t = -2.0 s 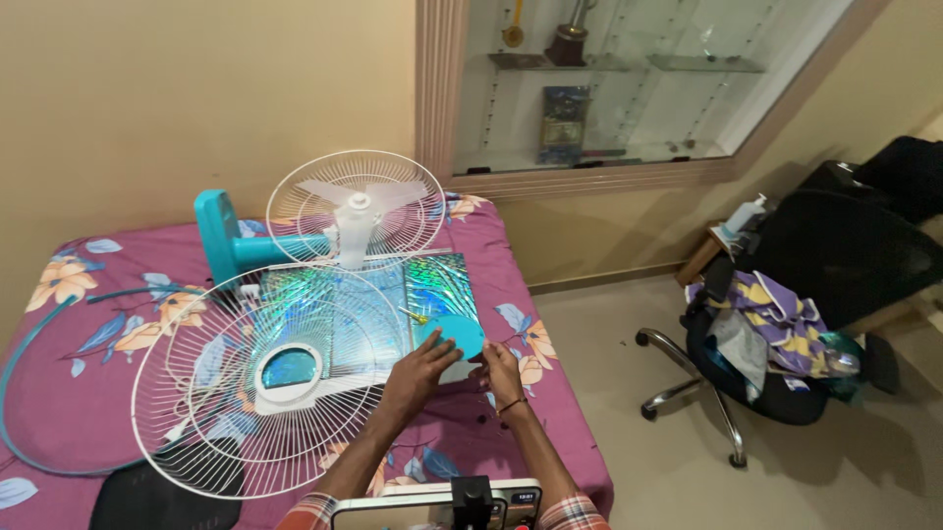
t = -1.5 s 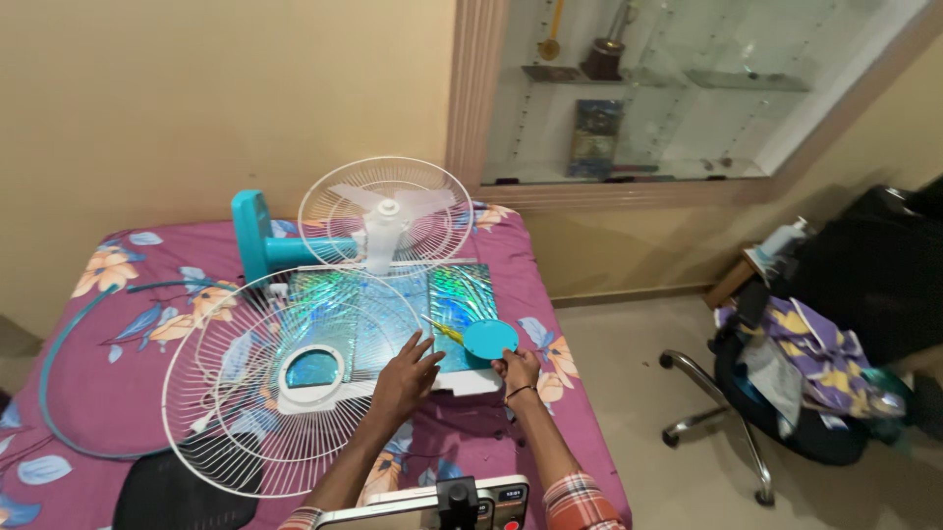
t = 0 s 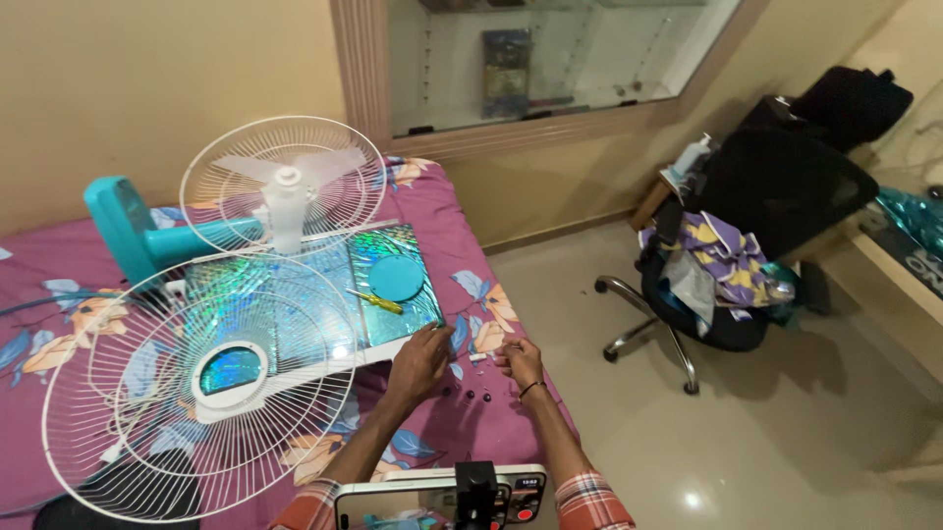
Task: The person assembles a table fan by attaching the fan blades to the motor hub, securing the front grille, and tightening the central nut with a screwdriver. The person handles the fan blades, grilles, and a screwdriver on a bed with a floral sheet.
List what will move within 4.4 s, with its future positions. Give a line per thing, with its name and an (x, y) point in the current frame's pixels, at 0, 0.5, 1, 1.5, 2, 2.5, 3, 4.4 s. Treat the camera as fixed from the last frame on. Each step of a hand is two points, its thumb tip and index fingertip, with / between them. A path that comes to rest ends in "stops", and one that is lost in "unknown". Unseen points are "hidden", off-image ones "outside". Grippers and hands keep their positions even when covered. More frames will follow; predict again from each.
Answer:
yellow-handled screwdriver: (377, 300) (377, 300) (377, 300) (368, 299) (411, 295) (516, 342) (509, 362) hidden
left hand: (447, 353)/(450, 328) (443, 381)/(442, 358) (371, 355)/(369, 331) (314, 364)/(311, 342) (364, 343)/(364, 322) (455, 347)/(458, 327) (462, 361)/(460, 331) (321, 352)/(304, 327)
right hand: (504, 345)/(501, 339) (506, 376)/(504, 370) (432, 326)/(431, 318) (392, 307)/(390, 295) (433, 307)/(432, 294) (522, 354)/(529, 353) (507, 375)/(512, 375) (402, 312)/(400, 296)

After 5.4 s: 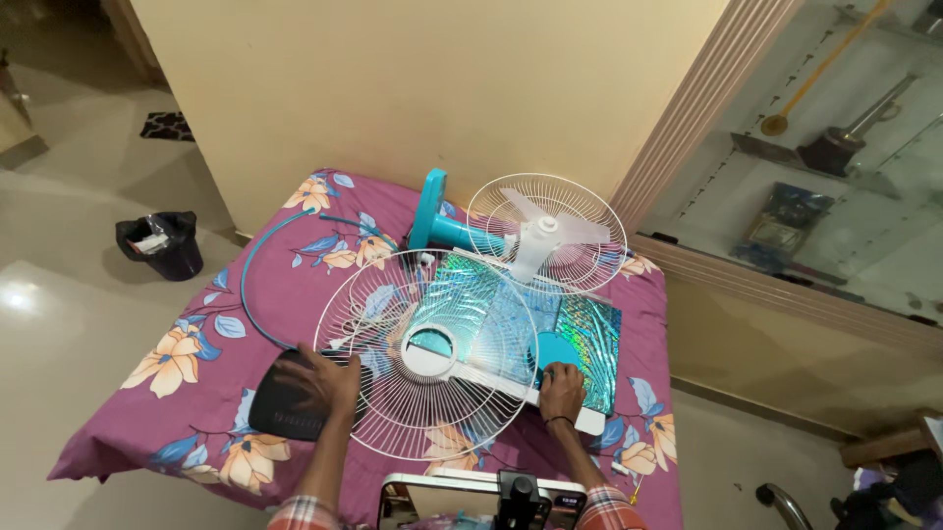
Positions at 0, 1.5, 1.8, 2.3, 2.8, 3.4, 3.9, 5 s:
round teal plastic cap: (553, 353) (489, 342) (482, 346) (482, 341) (482, 341) (509, 345) (510, 354) (515, 351)
white wire front fan grille with open centre ring: (427, 352) (429, 304) (454, 302) (534, 318) (556, 328) (573, 348) (562, 359) (541, 357)
left hand: (356, 360)/(297, 345) (321, 312)/(331, 318) (350, 309)/(358, 316) (437, 307)/(441, 311) (445, 319)/(445, 317) (513, 371)/(504, 325) (508, 368)/(498, 324) (439, 307)/(434, 305)
right hand: (545, 372)/(547, 368) (487, 364)/(489, 364) (501, 367)/(500, 359) (628, 376)/(623, 374) (639, 406)/(637, 401) (652, 430)/(652, 422) (642, 441)/(640, 432) (617, 433)/(618, 429)

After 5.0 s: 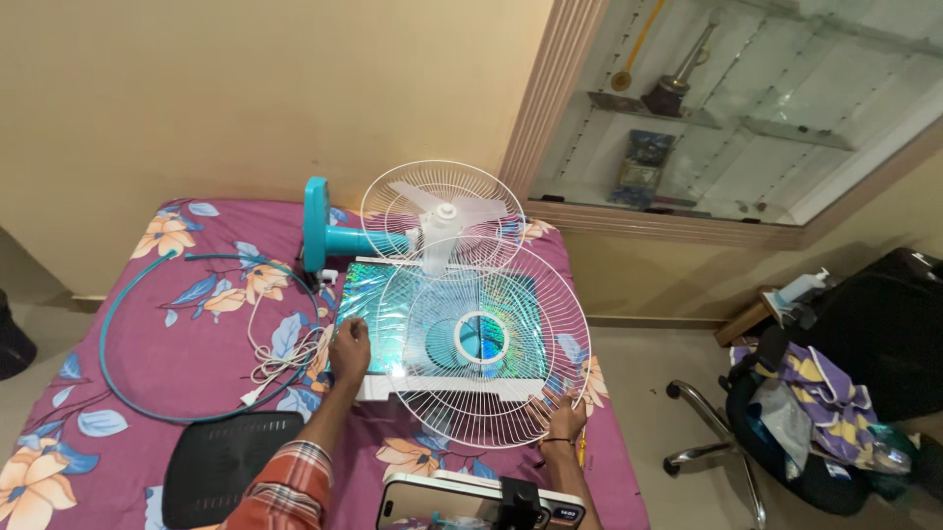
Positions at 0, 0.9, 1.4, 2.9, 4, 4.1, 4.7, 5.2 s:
white wire front fan grille with open centre ring: (480, 339) (508, 337) (497, 341) (455, 345) (465, 347) (467, 348) (462, 349) (471, 361)
left hand: (365, 322)/(359, 321) (452, 375)/(441, 334) (452, 370)/(433, 324) (333, 319)/(347, 327) (360, 315)/(359, 309) (359, 326)/(357, 322) (358, 340)/(355, 325) (352, 322)/(362, 318)
right hand: (569, 389)/(569, 385) (597, 399)/(591, 393) (584, 404)/(580, 399) (550, 393)/(545, 388) (561, 390)/(543, 390) (558, 395)/(541, 393) (553, 401)/(546, 404) (575, 401)/(568, 393)

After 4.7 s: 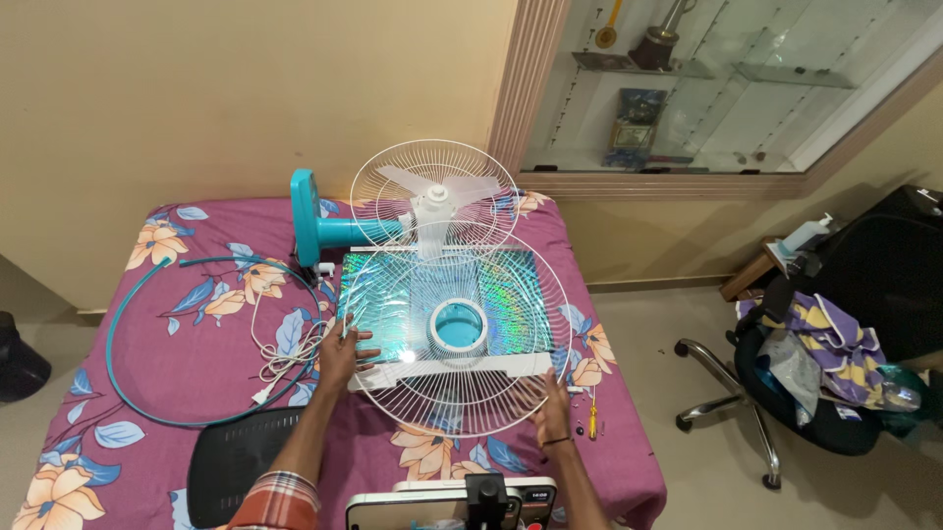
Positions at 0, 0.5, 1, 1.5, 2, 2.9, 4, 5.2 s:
round teal plastic cap: (457, 322) (457, 322) (457, 322) (439, 332) (400, 330) (389, 332) (387, 343) (378, 337)
white wire front fan grille with open centre ring: (458, 327) (467, 338) (485, 335) (487, 332) (461, 332) (374, 350) (350, 330) (358, 333)
left hand: (354, 327)/(350, 313) (345, 310)/(355, 306) (448, 359)/(424, 309) (455, 355)/(432, 309) (408, 357)/(371, 308) (230, 362)/(266, 358) (211, 362)/(222, 350) (228, 366)/(236, 351)
right hand: (552, 370)/(546, 372) (573, 367)/(567, 360) (582, 384)/(578, 378) (578, 390)/(572, 381) (559, 382)/(554, 376) (482, 371)/(478, 365) (407, 343)/(410, 333) (418, 342)/(419, 337)

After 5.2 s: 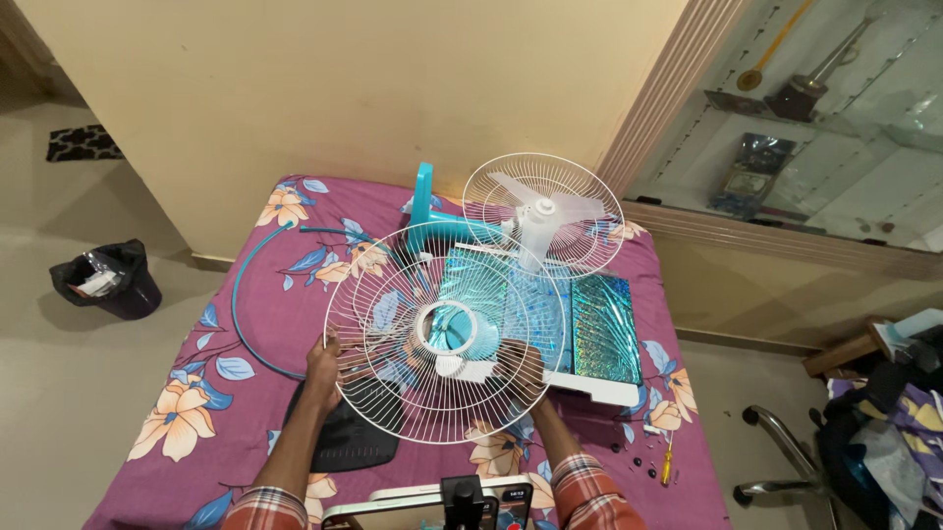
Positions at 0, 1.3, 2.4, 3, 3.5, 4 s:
white wire front fan grille with open centre ring: (446, 328) (503, 335) (506, 360) (488, 356) (468, 346) (463, 343)
left hand: (332, 334)/(339, 322) (451, 357)/(437, 319) (472, 351)/(462, 321) (432, 340)/(422, 325) (360, 334)/(373, 335) (359, 338)/(369, 331)
right hand: (502, 349)/(502, 344) (592, 399)/(597, 386) (580, 446)/(587, 434) (566, 430)/(572, 418) (546, 407)/(551, 397) (554, 373)/(540, 366)

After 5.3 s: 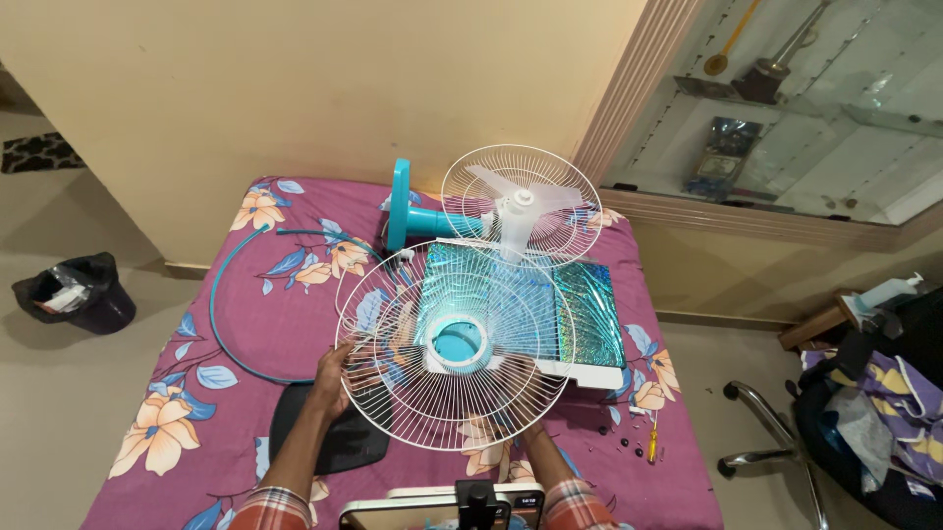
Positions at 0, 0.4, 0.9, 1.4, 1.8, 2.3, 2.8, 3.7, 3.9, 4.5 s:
white wire front fan grille with open centre ring: (457, 343) (463, 337) (448, 278) (448, 272) (471, 269) (474, 278) (464, 291) (477, 328) (463, 332) (443, 335)
teal table fan body with blades and rear grille: (517, 219) (517, 219) (517, 219) (515, 215) (528, 221) (552, 227) stops
left hand: (349, 340)/(362, 336) (356, 333)/(367, 327) (349, 318)/(353, 311) (363, 316)/(360, 305) (388, 304)/(387, 292) (391, 309)/(392, 299) (372, 319)/(376, 309) (448, 359)/(429, 327) (444, 346)/(429, 322) (304, 329)/(334, 328)
right hand: (545, 374)/(509, 369) (600, 341)/(573, 337) (541, 257)/(518, 284) (543, 259)/(531, 268) (555, 265)/(550, 271) (580, 275)/(580, 278) (594, 269)/(583, 279) (569, 385)/(570, 374) (558, 386)/(558, 376) (535, 381)/(534, 372)

